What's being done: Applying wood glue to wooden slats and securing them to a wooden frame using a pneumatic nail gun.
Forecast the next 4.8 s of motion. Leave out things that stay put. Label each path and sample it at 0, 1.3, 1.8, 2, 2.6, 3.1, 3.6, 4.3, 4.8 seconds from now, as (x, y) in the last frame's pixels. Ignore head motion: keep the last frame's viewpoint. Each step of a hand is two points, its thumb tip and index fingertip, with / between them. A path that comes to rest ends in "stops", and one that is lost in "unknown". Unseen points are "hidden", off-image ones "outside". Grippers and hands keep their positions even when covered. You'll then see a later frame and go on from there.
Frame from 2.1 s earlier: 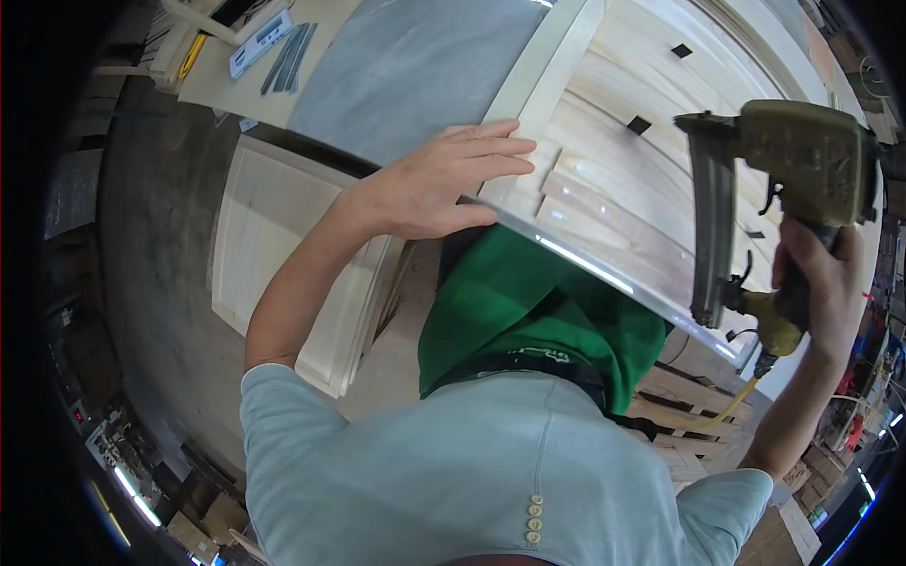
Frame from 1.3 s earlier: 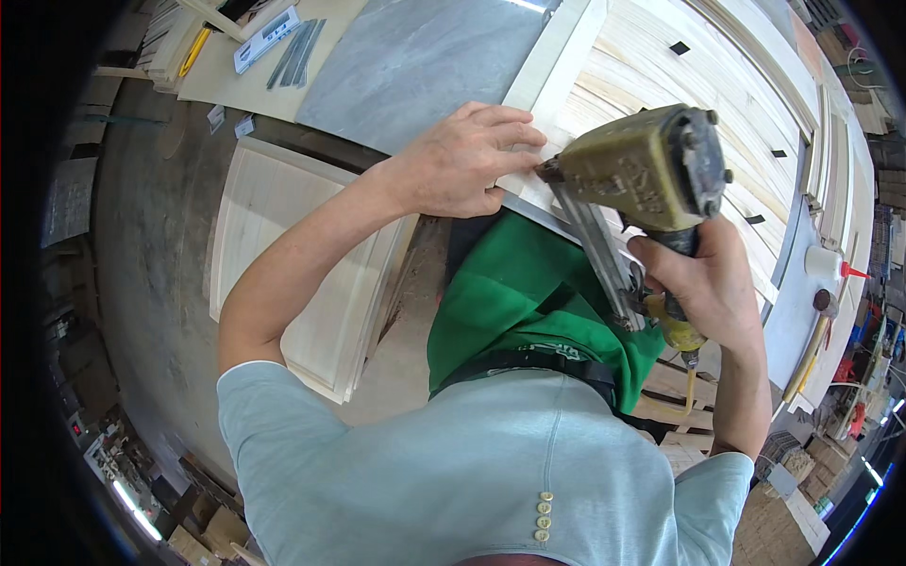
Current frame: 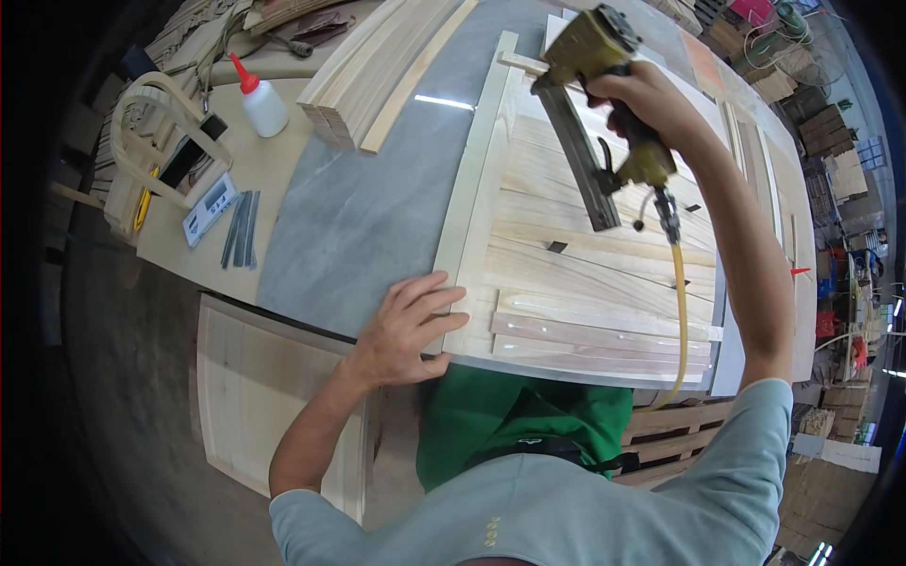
pneumatic nail gun: (602, 99) (549, 176) (539, 213) (530, 260) (632, 321) (756, 320) (747, 330) stops
short wooden slat: (602, 358) (602, 358) (602, 358) (602, 358) (602, 358) (602, 358) (602, 358) (691, 208) (639, 119)
left hand: (438, 349)/(461, 319) (439, 344)/(459, 318) (438, 341)/(454, 312) (436, 336)/(446, 302) (423, 333)/(426, 259) (412, 336)/(424, 267) (447, 368)/(456, 326) (505, 152)/(511, 128) (512, 81)/(509, 70)
right hand: (592, 86)/(594, 96) (544, 178)/(552, 170) (547, 232)/(553, 217) (542, 268)/(547, 246) (622, 340)/(625, 307) (744, 338)/(759, 321) (714, 361)/(721, 348) (756, 265)/(754, 256) (710, 169)/(707, 173)

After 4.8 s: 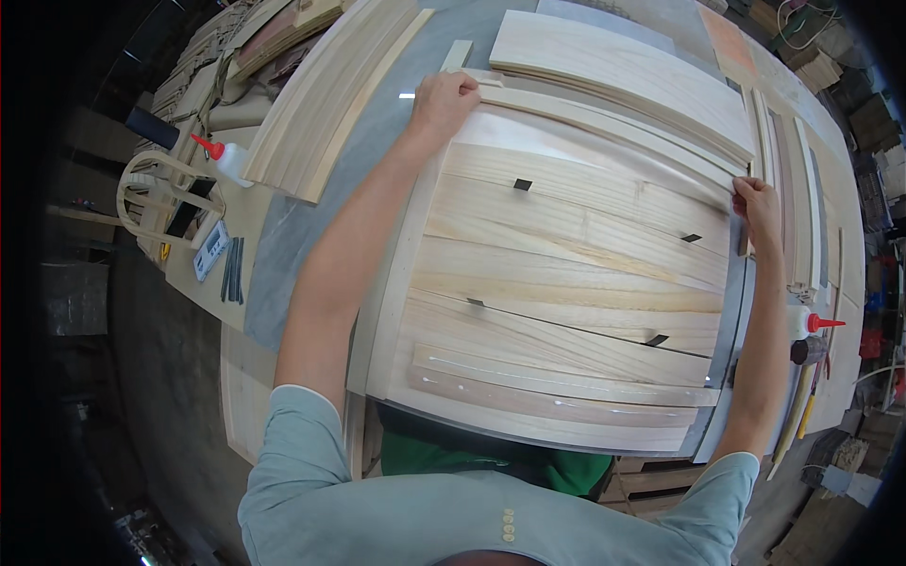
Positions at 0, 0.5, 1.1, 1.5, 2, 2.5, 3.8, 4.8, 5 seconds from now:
pneumatic nail gun: (753, 394) (753, 394) (753, 394) (753, 394) (788, 388) (756, 186) (542, 76) (802, 303) (791, 401)
short wooden slat: (616, 125) (607, 126) (619, 144) (624, 139) (603, 133) (613, 136) (607, 128) (624, 173) (624, 173)
left hand: (472, 96)/(470, 83) (470, 95)/(467, 95) (593, 159)/(589, 136) (595, 163)/(586, 119) (609, 170)/(589, 121) (611, 175)/(591, 126) (470, 113)/(481, 93) (460, 112)/(461, 87) (436, 140)/(435, 110)
right hand: (734, 177)/(731, 182) (719, 177)/(717, 173) (713, 177)/(715, 172) (759, 392)/(776, 377) (777, 390)/(784, 384) (751, 177)/(753, 187) (540, 77)/(554, 84) (797, 309)/(796, 302) (781, 401)/(792, 387)

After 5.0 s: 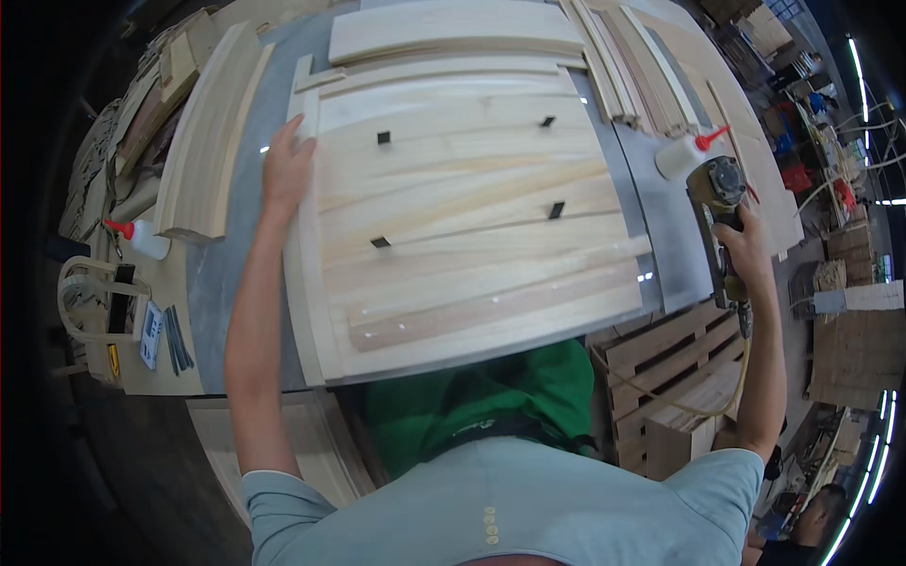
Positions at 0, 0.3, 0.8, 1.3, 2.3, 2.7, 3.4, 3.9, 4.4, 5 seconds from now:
pneumatic nail gun: (722, 209) (701, 222) (689, 242) (689, 242) (689, 242) (689, 242) (689, 242) (732, 265) (689, 327) (702, 352)
short wooden slat: (493, 306) (493, 306) (493, 306) (491, 301) (488, 317) (507, 321) (495, 323) (476, 324) (476, 323) (469, 316)
left hand: (304, 141)/(296, 118) (285, 295)/(276, 259) (344, 370)/(322, 340) (362, 354)/(341, 326) (344, 374)/(339, 348) (395, 370)/(396, 337) (588, 315)/(601, 304) (592, 314)/(600, 306) (592, 315)/(602, 306) (549, 338)/(563, 316)
right hand: (715, 219)/(719, 205) (697, 246)/(713, 223) (651, 270)/(659, 248) (640, 270)/(641, 254) (639, 274)/(639, 276) (628, 282)/(627, 282) (688, 244)/(692, 235) (719, 266)/(725, 262) (679, 341)/(684, 340) (700, 359)/(701, 351)

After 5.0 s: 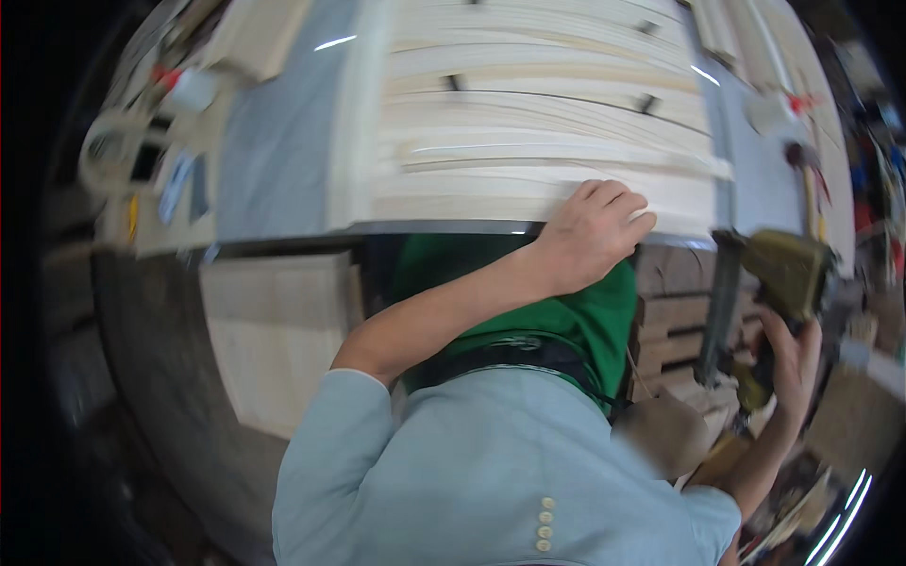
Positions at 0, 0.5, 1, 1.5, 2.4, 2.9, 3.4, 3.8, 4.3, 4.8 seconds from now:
pneumatic nail gun: (772, 297) (549, 209) (473, 211) (414, 216) (704, 248) (785, 174) (776, 199) stops
short wooden slat: (524, 207) (494, 183) (527, 191) (624, 218) (574, 229) stops
long pale wooden slat: (566, 150) (566, 150) (566, 150) (566, 150) (566, 150) (557, 149) (562, 157) (572, 146) (678, 123) (664, 127)
left hand: (611, 240)/(633, 216) (385, 214)/(386, 187) (387, 210)/(392, 190) (386, 208)/(387, 194) (366, 223)/(375, 198) (368, 208)/(377, 163) (376, 189)/(371, 146) (389, 111)/(379, 74) (669, 38)/(693, 37) (657, 41)/(676, 40)
right hand: (764, 309)/(764, 304) (578, 240)/(587, 227) (503, 246)/(526, 230) (450, 247)/(465, 222) (705, 274)/(708, 274) (777, 206)/(790, 193) (732, 188)/(743, 166) (750, 206)/(753, 195) (731, 261)/(724, 254) (718, 247)/(713, 233)

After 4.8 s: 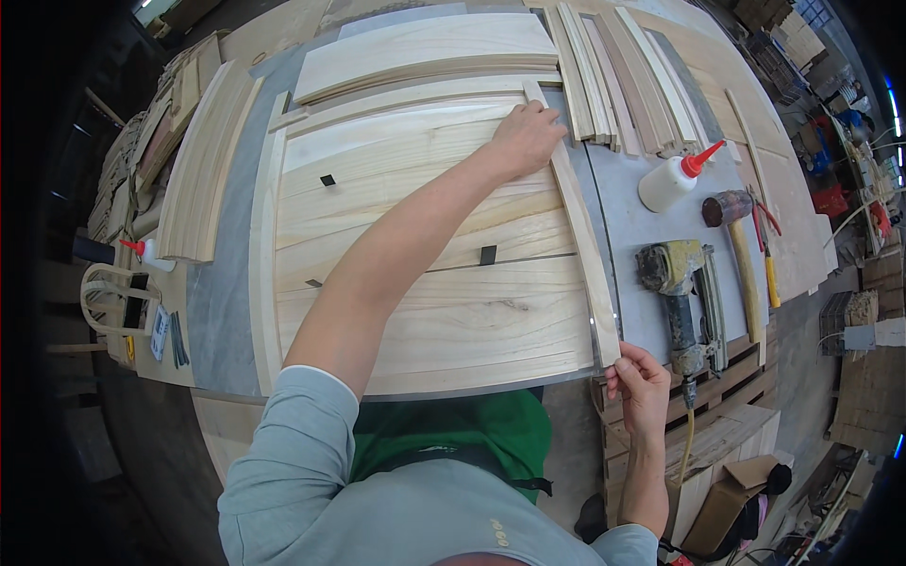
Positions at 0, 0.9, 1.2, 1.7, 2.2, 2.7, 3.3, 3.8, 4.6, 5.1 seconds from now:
pneumatic nail gun: (681, 294) (681, 294) (677, 285) (663, 171) (570, 77) (642, 144) (682, 410) (665, 410) (644, 399) (682, 326)
long pale wooden slat: (579, 219) (566, 247) (567, 231) (569, 221) (567, 220) (566, 230) (571, 264) (572, 267) (572, 268) (554, 230)
left hand: (535, 143)/(558, 132) (531, 175)/(557, 162) (544, 183)/(563, 166) (561, 188)/(565, 168) (559, 194)/(563, 169) (547, 193)/(563, 170) (570, 360)/(602, 327) (568, 354)/(595, 331) (568, 355)/(594, 330) (573, 361)/(594, 337)
right hand: (618, 360)/(613, 344) (625, 347)/(630, 329) (677, 309)/(701, 282) (669, 182)/(678, 187) (560, 71)/(575, 75) (639, 130)/(654, 140) (674, 423)/(684, 417) (651, 429)/(660, 424) (633, 416)/(648, 411) (677, 337)/(687, 336)

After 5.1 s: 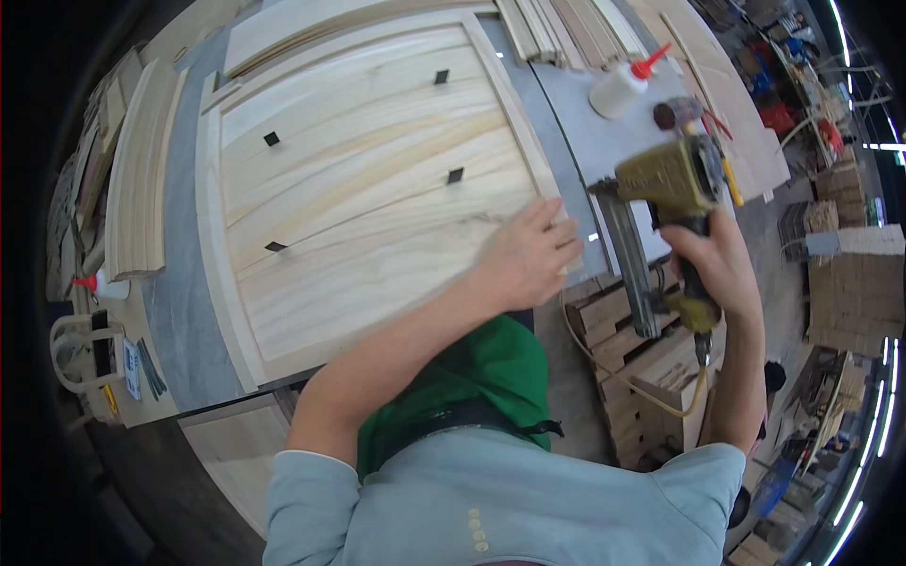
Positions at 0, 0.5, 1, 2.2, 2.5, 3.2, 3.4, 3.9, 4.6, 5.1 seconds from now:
pneumatic nail gun: (668, 212) (527, 25) (542, 44) (621, 194) (636, 234) (646, 153) (647, 180) (644, 195) stops
long pale wooden slat: (524, 134) (511, 114) (507, 118) (530, 148) (543, 172) stops
left hand: (559, 275)/(576, 246) (566, 278)/(579, 247) (565, 275)/(578, 247) (557, 272)/(555, 240) (556, 267)/(550, 235) (394, 273)/(381, 241) (279, 273)/(257, 243) (273, 253)/(265, 239) (268, 237)/(261, 238) (267, 241)/(263, 241)
right hand: (664, 226)/(671, 227) (517, 13)/(528, 23) (537, 40)/(548, 48) (614, 205)/(627, 198) (630, 252)/(644, 243) (654, 189)/(664, 160) (638, 198)/(650, 165) (497, 179)/(498, 148) (431, 167)/(438, 160) (429, 171)/(436, 160)

